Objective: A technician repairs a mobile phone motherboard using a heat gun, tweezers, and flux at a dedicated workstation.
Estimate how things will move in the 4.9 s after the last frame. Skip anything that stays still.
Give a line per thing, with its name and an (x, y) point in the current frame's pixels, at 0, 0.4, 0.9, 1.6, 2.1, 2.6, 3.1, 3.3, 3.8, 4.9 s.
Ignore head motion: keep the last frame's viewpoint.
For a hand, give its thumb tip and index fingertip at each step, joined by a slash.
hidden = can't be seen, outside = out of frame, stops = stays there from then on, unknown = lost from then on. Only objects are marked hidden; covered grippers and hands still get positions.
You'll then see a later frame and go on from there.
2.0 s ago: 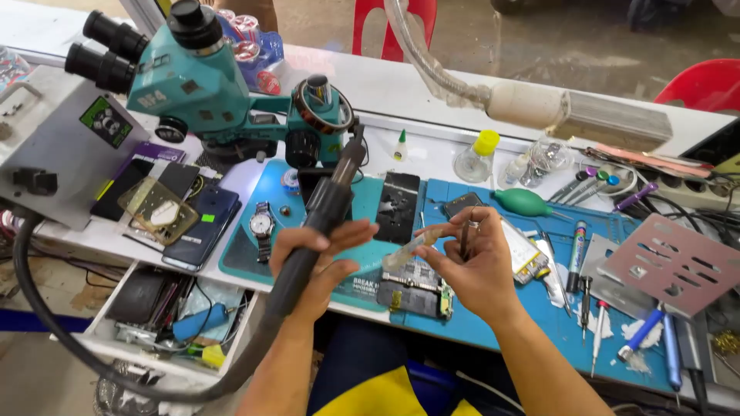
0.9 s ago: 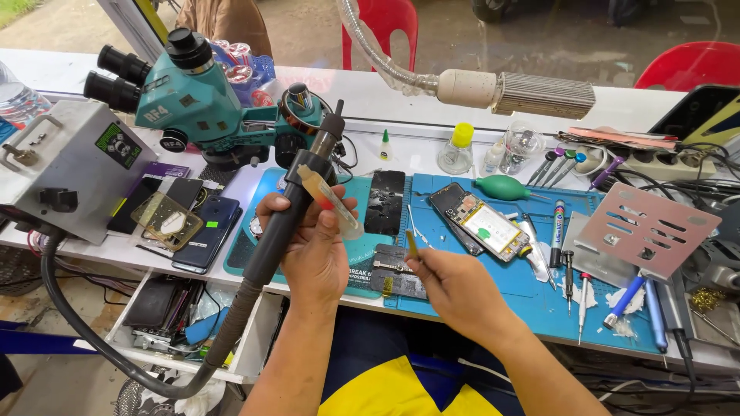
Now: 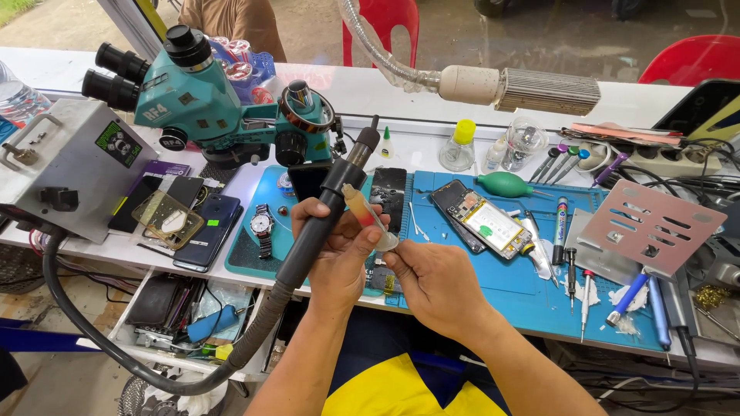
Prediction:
black hot air gun handpiece with hose: (326, 208) (333, 207) (304, 203) (338, 210) (335, 215) (313, 222) (318, 220) (324, 219) (275, 219) (263, 225)
small flux syringe: (367, 216) (368, 218) (342, 208) (375, 220) (372, 225) (351, 239) (358, 238) (361, 236) (308, 231) (296, 238)
curved metal tweezers: hidden hidden (457, 257) (427, 215) (411, 216) (399, 226) (398, 231) (403, 227) (474, 259) (469, 290)
left hand: (379, 228)/(325, 211) (380, 230)/(327, 212) (345, 218)/(296, 208) (374, 232)/(335, 218) (372, 237)/(330, 225) (351, 257)/(307, 241) (359, 254)/(314, 236) (361, 253)/(319, 236) (313, 248)/(263, 233) (301, 252)/(250, 240)
right hand: (390, 247)/(403, 276) (394, 247)/(407, 276) (472, 259)/(433, 239) (450, 235)/(436, 212) (435, 234)/(419, 212) (421, 253)/(412, 222) (418, 251)/(410, 230) (425, 250)/(417, 227) (487, 273)/(479, 257) (481, 300)/(471, 291)

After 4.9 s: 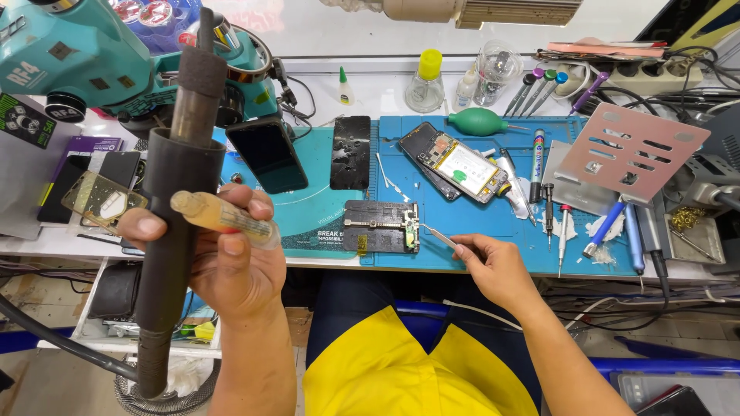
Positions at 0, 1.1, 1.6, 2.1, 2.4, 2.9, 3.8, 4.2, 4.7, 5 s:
black hot air gun handpiece with hose: (178, 208) (149, 226) (94, 253) (132, 272) (284, 200) (373, 184) (375, 191) stops
small flux syringe: (225, 218) (394, 114) (391, 102) (389, 92) stops
curved metal tweezers: (446, 240) (414, 99) (390, 76) (417, 131) (456, 220) (457, 240) (448, 239) stops
left hand: (234, 236)/(166, 229) (160, 250)/(131, 235) (56, 302)/(52, 259) (94, 292)/(40, 270) (282, 210)/(300, 177) (369, 185)/(357, 140) (379, 195)/(377, 157) (381, 196)/(384, 161) (379, 201)/(351, 149) (382, 201)/(351, 150)
right hand: (459, 250)/(449, 241) (402, 109)/(400, 106) (387, 89)/(392, 91) (429, 132)/(411, 143) (470, 229)/(462, 225) (463, 245)/(460, 237) (461, 247)/(451, 242) stops

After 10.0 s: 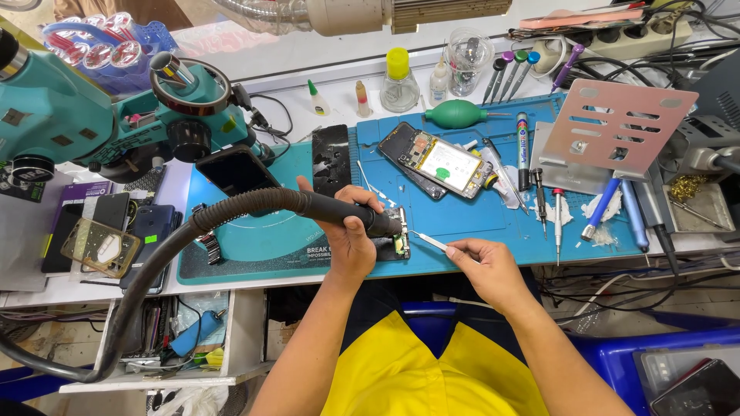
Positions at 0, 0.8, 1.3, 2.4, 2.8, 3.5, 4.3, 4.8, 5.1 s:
black hot air gun handpiece with hose: (350, 215) (314, 224) (294, 234) (345, 220) (344, 221) outside outside outside hidden
curved metal tweezers: (437, 243) (445, 222) (424, 216) (441, 242) (441, 243) (452, 234) (452, 225) (450, 226) (443, 237)
white drawer full of tools: (171, 334) (171, 334) (171, 334) (171, 334) (171, 334) (171, 334) (171, 334) (171, 334) (145, 336)
left hand: (353, 219)/(315, 174) (314, 237)/(255, 191) (288, 258)/(317, 198) (351, 226)/(304, 180) (351, 226)/(312, 177) outside outside (0, 304)/(20, 293) (192, 362)/(194, 340)
right hand: (452, 250)/(441, 248) (457, 226)/(450, 226) (437, 219)/(431, 219) (453, 245)/(444, 242) (451, 247)/(443, 245) (460, 245)/(458, 234) (461, 238)/(462, 227) (458, 237)/(460, 226) (449, 249)/(449, 236)

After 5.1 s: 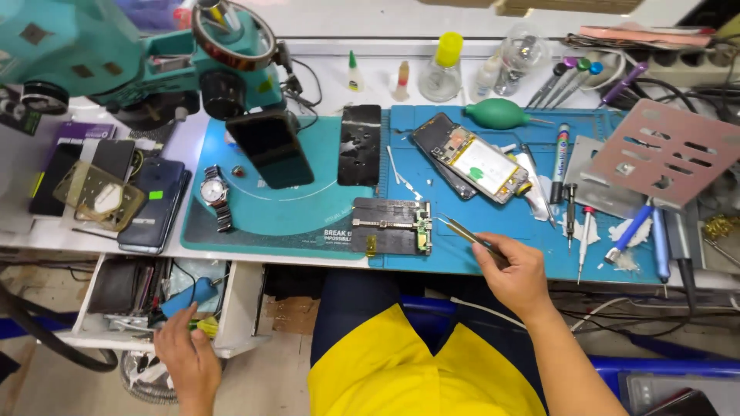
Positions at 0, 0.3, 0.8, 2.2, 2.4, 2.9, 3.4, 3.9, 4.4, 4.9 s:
curved metal tweezers: (471, 237) (471, 242) (474, 246) (480, 235) (480, 232) (445, 218) (450, 216) (441, 212) stops
white drawer full of tools: (162, 300) (182, 291) (190, 283) stops
left hand: (191, 329)/(193, 305) (200, 308)/(182, 289) (435, 261)/(428, 203) (434, 269)/(419, 202) (435, 268)/(419, 201) (435, 273)/(415, 201) (435, 273)/(414, 202) (435, 272)/(411, 199) stops
right hand: (476, 250)/(476, 237) (475, 254)/(472, 241) (481, 251)/(475, 246) (486, 245)/(479, 240) (482, 240)/(479, 236) (449, 218)/(446, 217) stops

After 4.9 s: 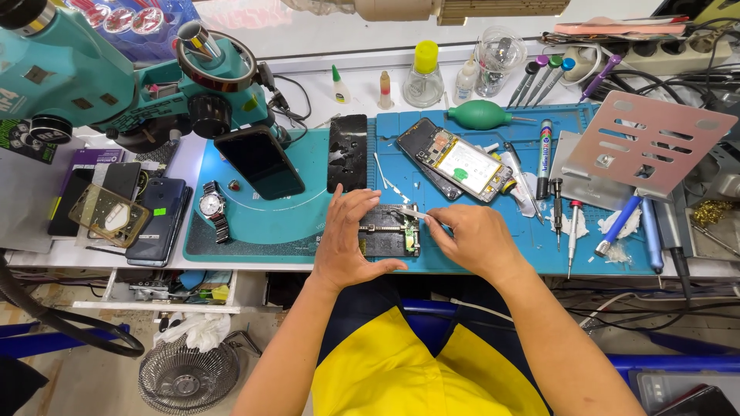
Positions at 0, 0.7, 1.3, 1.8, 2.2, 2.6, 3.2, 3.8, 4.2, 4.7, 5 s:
curved metal tweezers: (413, 214) (418, 209) (408, 224) (465, 211) (471, 224) (483, 236) stops
soldering iron with dark handle: outside outside outside outside outside outside outside (625, 281) (530, 260) (714, 318) outside
left hand: (412, 269)/(381, 202) (406, 270)/(373, 199) (351, 255)/(339, 188) (394, 256)/(363, 193) (407, 266)/(384, 205) (404, 269)/(383, 208) (406, 273)/(384, 209) (409, 272)/(386, 207) (403, 272)/(384, 202) (405, 280)/(387, 206) (403, 277)/(388, 209)
right hand: (426, 217)/(428, 219) (430, 213)/(429, 213) (420, 231)/(416, 225) (477, 221)/(466, 212) (495, 241)/(485, 236) (710, 233)/(734, 238) outside (585, 250)/(597, 235) (506, 245)/(503, 236) (650, 256)/(637, 246) (685, 241)/(673, 232)

